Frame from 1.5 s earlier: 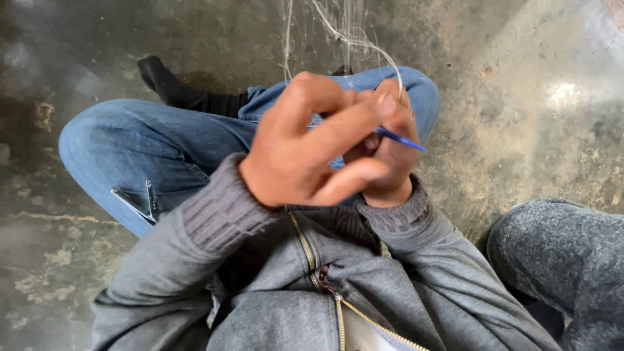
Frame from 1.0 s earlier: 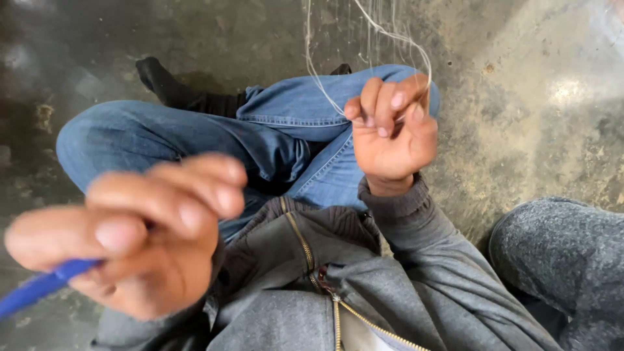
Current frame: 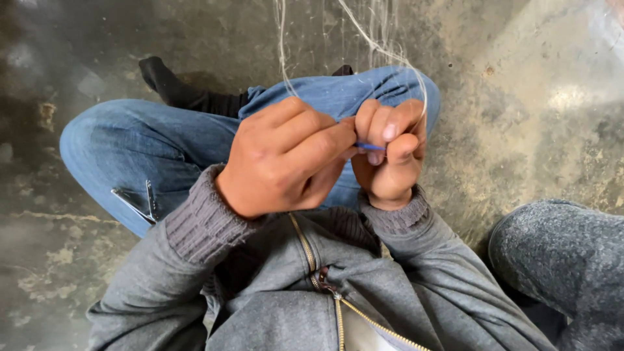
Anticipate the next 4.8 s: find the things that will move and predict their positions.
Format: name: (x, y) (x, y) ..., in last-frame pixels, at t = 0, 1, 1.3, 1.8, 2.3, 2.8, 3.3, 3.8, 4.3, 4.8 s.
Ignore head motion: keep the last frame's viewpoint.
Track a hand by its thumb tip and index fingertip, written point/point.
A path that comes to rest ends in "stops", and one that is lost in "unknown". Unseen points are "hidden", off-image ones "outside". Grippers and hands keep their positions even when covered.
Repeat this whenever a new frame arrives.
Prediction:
blue netting needle: (365, 146) (248, 228) (113, 232) (363, 153) (364, 125) (348, 109) (324, 115) (320, 118) (315, 120) (309, 127)
metal nail clipper: (141, 208) (141, 208) (141, 208) (141, 208) (141, 208) (145, 217) (169, 153) (339, 131) (362, 145) (353, 150)
clear fishing net with white cord: (369, 47) (366, 39) (361, 36) (340, 33) (352, 33) (373, 9) (352, 10) (378, 20) (375, 26) (361, 31)
left hand: (348, 140)/(355, 133) (241, 238)/(252, 225) (127, 242)/(134, 220) (357, 156)/(364, 142) (351, 151)/(371, 137) (167, 213)/(128, 210) (200, 172)/(161, 117) (346, 160)/(328, 117) (372, 166)/(350, 149) (363, 172)/(350, 157)
right hand: (408, 147)/(392, 140) (368, 118)/(379, 102) (357, 117)/(369, 116) (407, 94)/(374, 106) (422, 77)/(389, 92) (447, 68)/(402, 74) (422, 121)/(382, 100) (429, 161)/(399, 122) (425, 189)/(397, 134) (420, 200)/(392, 146)

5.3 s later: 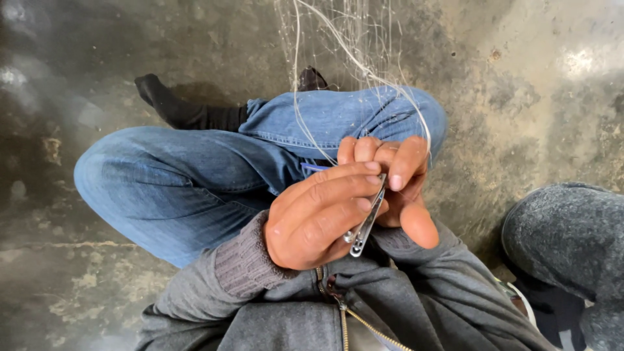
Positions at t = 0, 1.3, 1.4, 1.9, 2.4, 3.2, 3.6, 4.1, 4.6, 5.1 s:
blue netting needle: (317, 168) (347, 181) (350, 171) (353, 176) (354, 174) (373, 170) (369, 171) (362, 175) stops
metal nail clipper: (368, 214) (275, 182) (267, 181) (252, 173) (266, 182) (327, 209) (328, 206) (323, 205) stops
clear fishing net with white cord: (364, 68) (327, 56) (333, 49) (349, 45) (374, 49) (385, 50) (376, 56) (379, 53) (368, 57) (367, 58)
left hand: (376, 217)/(364, 205) (307, 194)/(286, 161) (293, 190)/(268, 157) (284, 182)/(256, 148) (294, 192)/(268, 160) (343, 189)/(338, 189) (342, 185)/(336, 182) (342, 184)/(332, 184) (334, 189)/(327, 182) (332, 195)/(325, 188)
right hand: (431, 240)/(398, 183) (389, 121)/(370, 115) (401, 108)/(386, 102) (437, 108)/(429, 108) (458, 121)/(451, 122) (441, 152)/(438, 152) (439, 152)/(432, 151) (432, 153)/(424, 155) (428, 155)/(418, 156) (426, 155)/(415, 156)

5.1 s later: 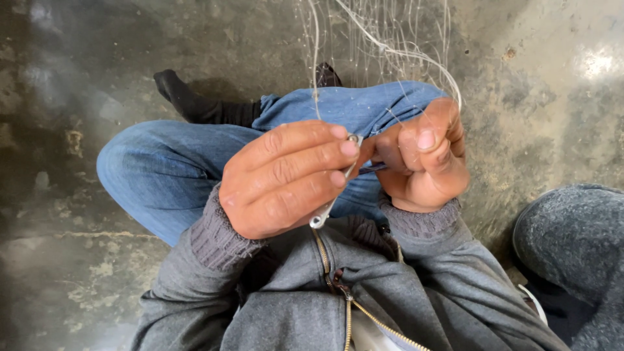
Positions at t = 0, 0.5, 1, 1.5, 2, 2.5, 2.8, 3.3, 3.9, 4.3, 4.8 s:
blue netting needle: (371, 168) (356, 173) (368, 165) (367, 166) (364, 167) (355, 174) (359, 174) (358, 169) (370, 165) (383, 164) (364, 164)
metal nail clipper: (337, 185) (304, 182) (343, 190) (345, 188) (343, 188) (294, 181) (284, 150) (273, 156) (316, 182) (348, 173) (316, 167)
clear fishing net with white cord: (382, 50) (384, 50) (385, 52) (380, 55) (380, 54) (377, 52) (367, 48) (360, 49) (413, 51) (413, 60) (377, 46)
left hand: (346, 183)/(340, 175) (328, 166)/(308, 165) (349, 174)/(342, 169) (345, 172)/(347, 157) (346, 174)/(345, 161) (321, 167)/(309, 158) (305, 166)/(280, 134) (293, 168)/(267, 138) (340, 183)/(315, 158) (363, 164)/(353, 147) (337, 188)/(324, 150)
right hand: (439, 146)/(428, 147) (435, 146)/(424, 144) (425, 150)/(417, 150) (420, 152)/(409, 150) (416, 153)/(406, 152) (427, 138)/(411, 136) (433, 97)/(418, 92) (420, 94)/(402, 93) (470, 117)/(447, 112) (455, 138)/(431, 132) (426, 73)/(398, 82)

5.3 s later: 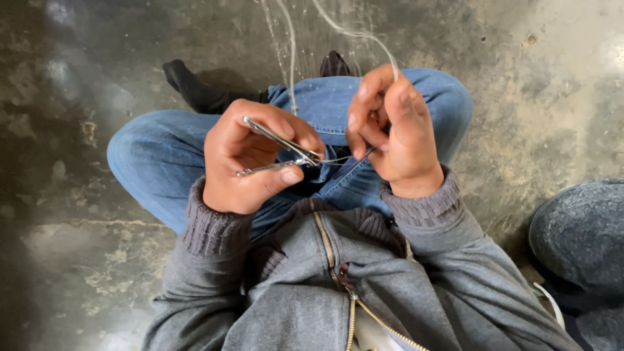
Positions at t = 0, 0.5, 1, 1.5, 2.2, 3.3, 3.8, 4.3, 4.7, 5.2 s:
blue netting needle: (355, 165) hidden hidden hidden hidden (332, 116) hidden hidden hidden hidden
metal nail clipper: (283, 153) (309, 191) (329, 187) (320, 223) (322, 200) (300, 180) (304, 198) (296, 183) (282, 120) (235, 143)
clear fishing net with white cord: (341, 37) (390, 39) (387, 45) (377, 39) (378, 47) (265, 57) (275, 42) (359, 21) (390, 11) (310, 19)
left hand: (299, 171)/(282, 134) (342, 185)/(317, 169) (358, 201)/(335, 168) (336, 238)/(337, 210) (345, 204)/(334, 176) (312, 181)/(312, 168) (300, 180)/(316, 176) (304, 172)/(307, 160) (294, 147)/(292, 115) (240, 167)/(237, 134)
right hand: (402, 89)/(364, 97) (423, 122)/(403, 112) (414, 124)/(397, 122) (395, 133)/(393, 109) (375, 142)/(393, 114) (357, 67)/(312, 86) (318, 73)/(288, 87) (420, 73)/(415, 67) (429, 89)/(423, 76) (410, 60)/(408, 45)

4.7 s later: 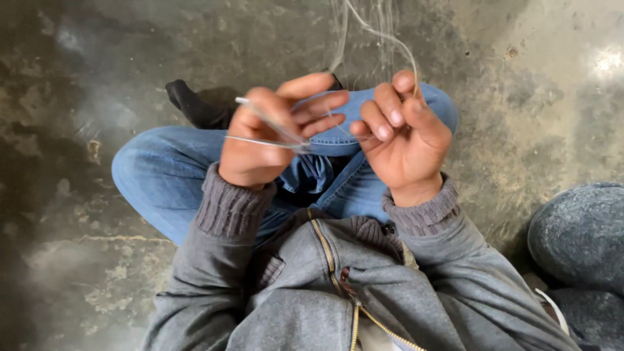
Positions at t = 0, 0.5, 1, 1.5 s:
metal nail clipper: (273, 134) (230, 156) (220, 162) (220, 161)
clear fishing net with white cord: (369, 34) (296, 43) (294, 45) (288, 46)
left hand: (285, 158)/(282, 129) (235, 178)/(232, 147) (230, 186)/(222, 155) (230, 183)/(223, 153)
right hand: (409, 101)/(402, 90) (391, 76)/(388, 63) (373, 90)/(367, 89) (384, 90)/(373, 94)

